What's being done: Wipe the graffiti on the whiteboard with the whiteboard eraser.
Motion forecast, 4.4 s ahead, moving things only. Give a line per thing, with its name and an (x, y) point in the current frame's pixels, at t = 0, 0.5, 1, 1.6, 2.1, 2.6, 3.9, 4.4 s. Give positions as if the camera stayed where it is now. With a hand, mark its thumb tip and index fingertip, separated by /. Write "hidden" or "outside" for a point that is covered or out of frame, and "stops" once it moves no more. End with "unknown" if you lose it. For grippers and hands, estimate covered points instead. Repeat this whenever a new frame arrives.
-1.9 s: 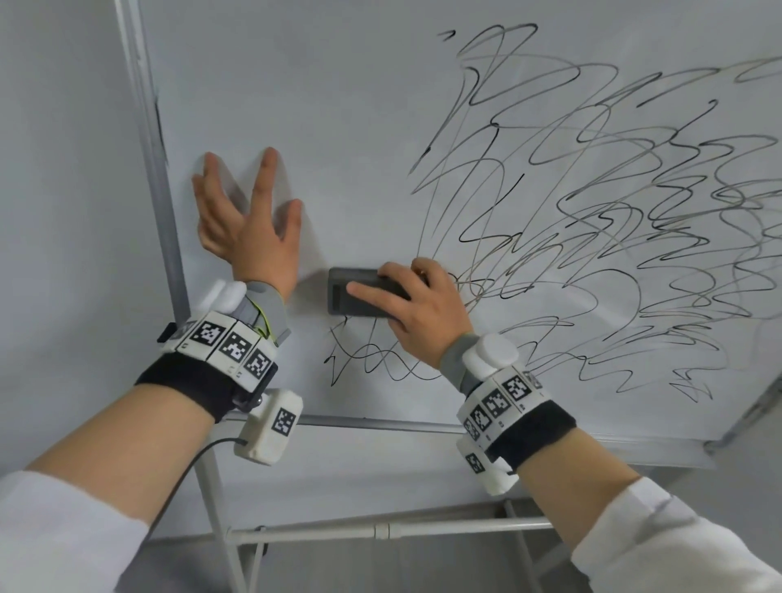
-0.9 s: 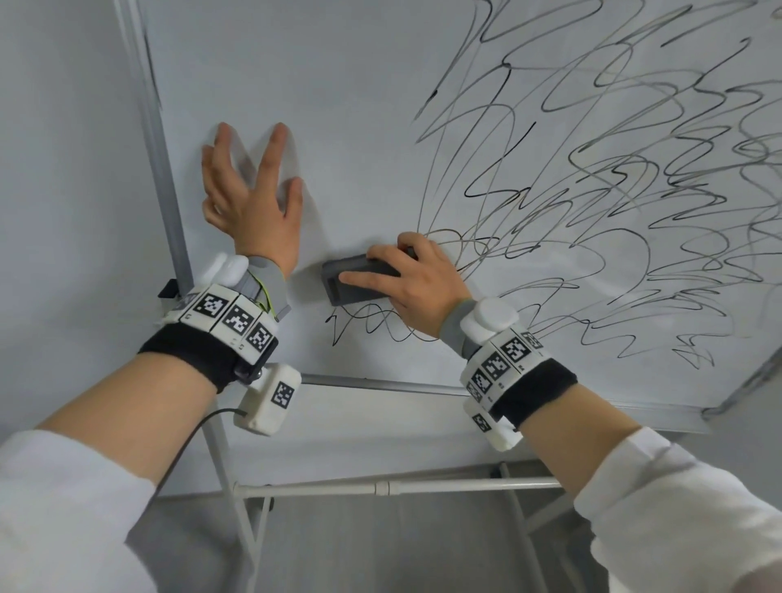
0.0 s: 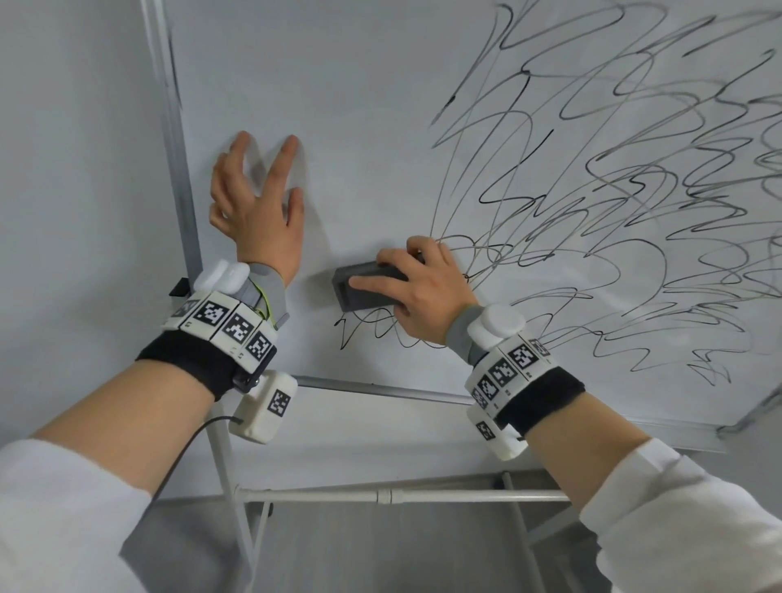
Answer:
dark gray whiteboard eraser: (376, 282) (375, 311) (371, 289) (367, 312) (357, 305) (368, 321) (379, 337) (363, 336)
left hand: (290, 192)/(292, 143) (292, 194)/(294, 145) (293, 206)/(297, 160) (288, 212)/(294, 167) (285, 212)/(291, 166) (288, 221)/(296, 178) (297, 228)/(305, 187) (297, 232)/(307, 190)
right hand: (400, 296)/(359, 273) (402, 321)/(356, 305) (397, 302)/(353, 284) (392, 324)/(347, 307) (389, 316)/(337, 302) (400, 335)/(351, 330) (409, 347)/(365, 347) (393, 340)/(350, 347)

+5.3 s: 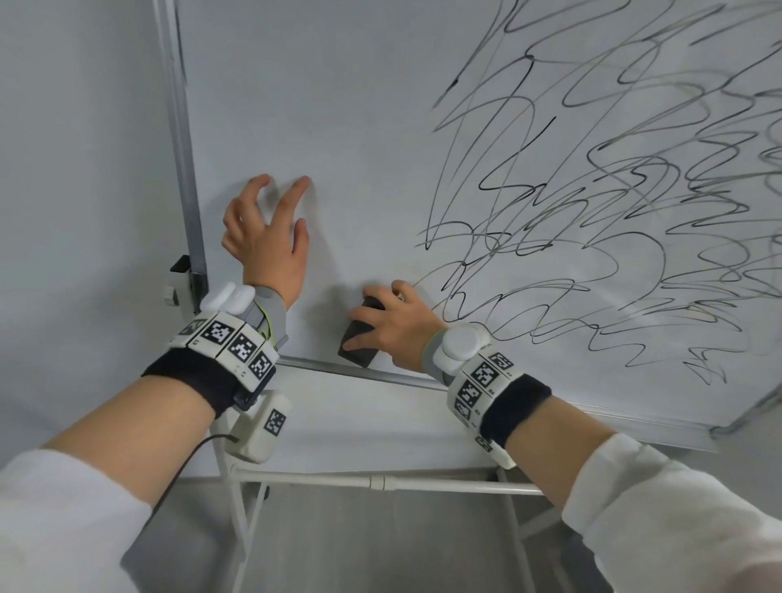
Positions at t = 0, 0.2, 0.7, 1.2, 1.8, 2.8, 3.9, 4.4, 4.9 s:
dark gray whiteboard eraser: (365, 331) (341, 326) (347, 326) (400, 303) (397, 308) (424, 247) (439, 251) (443, 218) (456, 139)
left hand: (293, 222)/(304, 183) (295, 223)/(306, 184) (292, 220)/(303, 181) (315, 213)/(321, 172) (326, 217)/(338, 178) (334, 191)/(343, 146) (347, 173)/(358, 133) (350, 166)/(360, 133) (346, 135)/(362, 102)
right hand: (392, 336)/(353, 342) (367, 326)/(333, 335) (371, 327)/(336, 335) (436, 305)/(382, 298) (429, 314)/(379, 299) (449, 255)/(412, 230) (458, 263)/(426, 231) (459, 235)/(433, 193) (468, 165)/(456, 104)

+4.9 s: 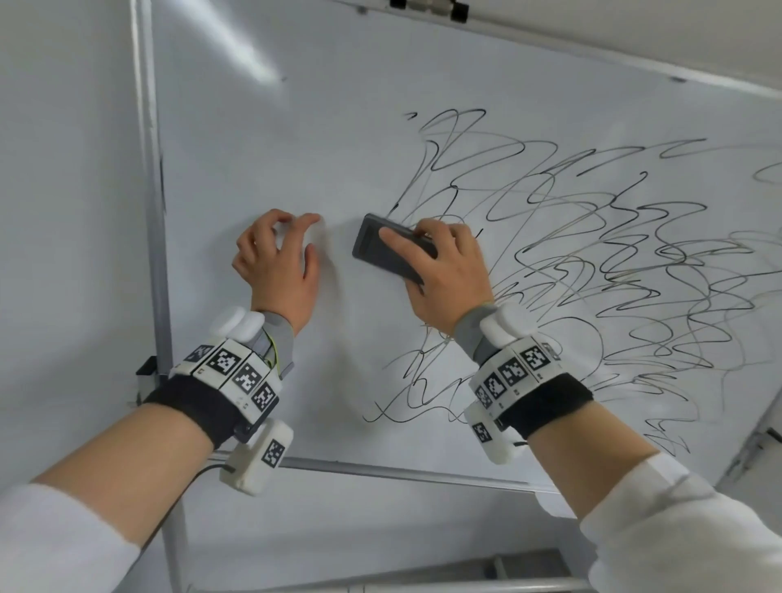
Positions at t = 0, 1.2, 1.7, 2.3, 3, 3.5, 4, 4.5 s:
dark gray whiteboard eraser: (397, 251) (437, 181) (422, 179) (421, 152) (457, 117) (502, 108) (504, 112) (450, 100)
left hand: (302, 249)/(315, 222) (318, 221)/(338, 191) (327, 206)/(348, 176) (327, 198)/(352, 169) (327, 191)/(352, 166) (330, 188)/(353, 161) (337, 188)/(358, 161) (342, 189)/(363, 162)
right hand: (411, 270)/(393, 225) (431, 218)/(437, 160) (423, 216)/(416, 157) (423, 192)/(417, 139) (443, 158)/(455, 104) (480, 150)/(501, 96) (483, 150)/(504, 96) (444, 148)/(446, 88)

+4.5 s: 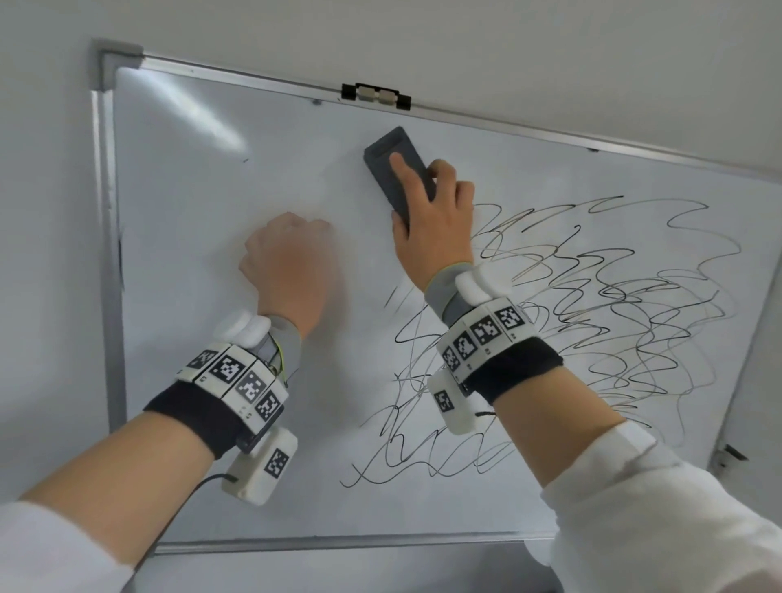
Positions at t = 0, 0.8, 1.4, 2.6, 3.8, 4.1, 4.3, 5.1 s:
dark gray whiteboard eraser: (402, 175) (415, 261) (410, 288) (425, 293) (406, 385) (413, 348) (402, 400) (400, 399)
left hand: (306, 258)/(325, 230) (317, 263)/(334, 234) (326, 274)/(346, 245) (318, 328)/(342, 287) (329, 329)/(339, 293) (329, 334)/(339, 299) (330, 340)/(339, 304) (331, 358)/(338, 319)
right hand: (400, 215)/(398, 165) (422, 288)/(410, 250) (420, 312)/(404, 278) (435, 319)/(426, 286) (424, 399)/(401, 378) (435, 365)/(412, 341) (426, 411)/(395, 395) (422, 402)/(391, 394)

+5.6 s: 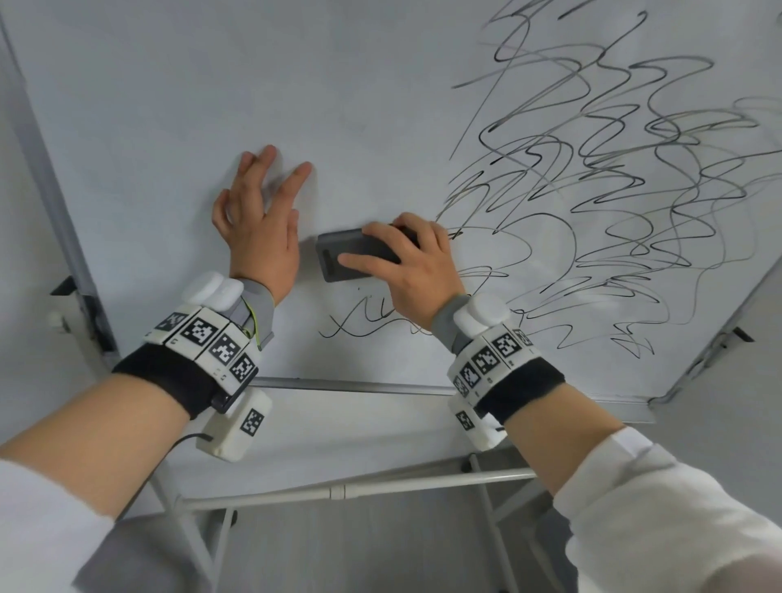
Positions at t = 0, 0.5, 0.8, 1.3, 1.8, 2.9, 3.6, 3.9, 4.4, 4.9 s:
dark gray whiteboard eraser: (363, 253) (353, 270) (369, 308) (374, 324) (357, 326) (342, 340) (374, 336) (395, 283) (409, 314) (421, 334)
left hand: (281, 217)/(303, 167) (270, 223)/(300, 174) (268, 227)/(297, 180) (267, 241)/(297, 196) (270, 242)/(299, 196) (265, 247)/(295, 196) (281, 247)/(302, 195) (294, 233)/(312, 191) (303, 234)/(316, 191) (307, 229)/(323, 181)
right hand: (401, 262)/(349, 249) (393, 275)/(340, 273) (406, 311)/(354, 311) (408, 325)/(361, 329) (386, 330)/(344, 335) (374, 346)/(333, 353) (406, 337)/(360, 342) (428, 284)/(382, 281) (438, 311)/(398, 310) (447, 330)/(408, 316)

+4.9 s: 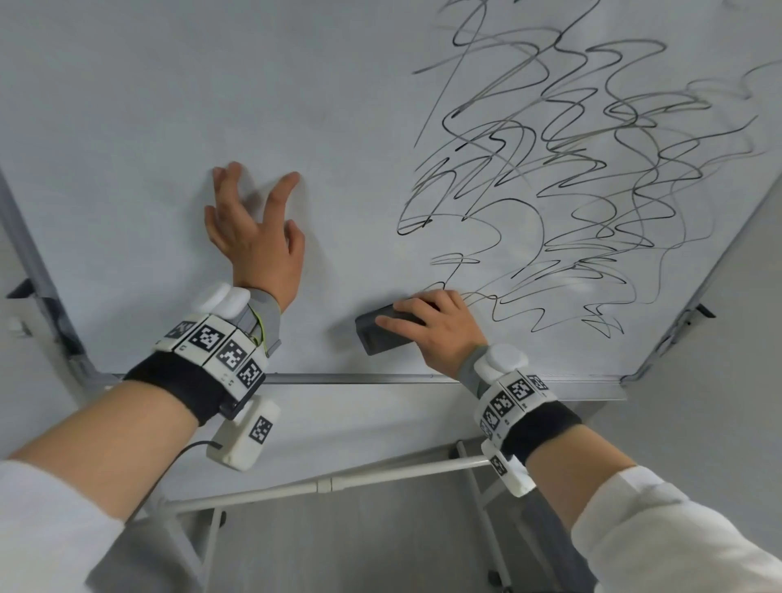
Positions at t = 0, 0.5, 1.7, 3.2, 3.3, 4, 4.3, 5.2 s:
dark gray whiteboard eraser: (396, 325) (421, 267) (426, 199) (419, 127) (445, 103) (474, 31) (497, 12) outside
left hand: (276, 225)/(290, 176) (303, 211)/(310, 164) (317, 179)/(325, 126) (324, 142)/(322, 76) (325, 139)/(325, 74) (320, 96)/(319, 25) (323, 90)/(325, 24) (330, 56)/outside
right hand: (421, 320)/(382, 308) (442, 266)/(407, 248) (432, 215)/(424, 172) (415, 160)/(422, 97) (434, 134)/(449, 64) (445, 62)/outside (470, 44)/outside (417, 11)/outside

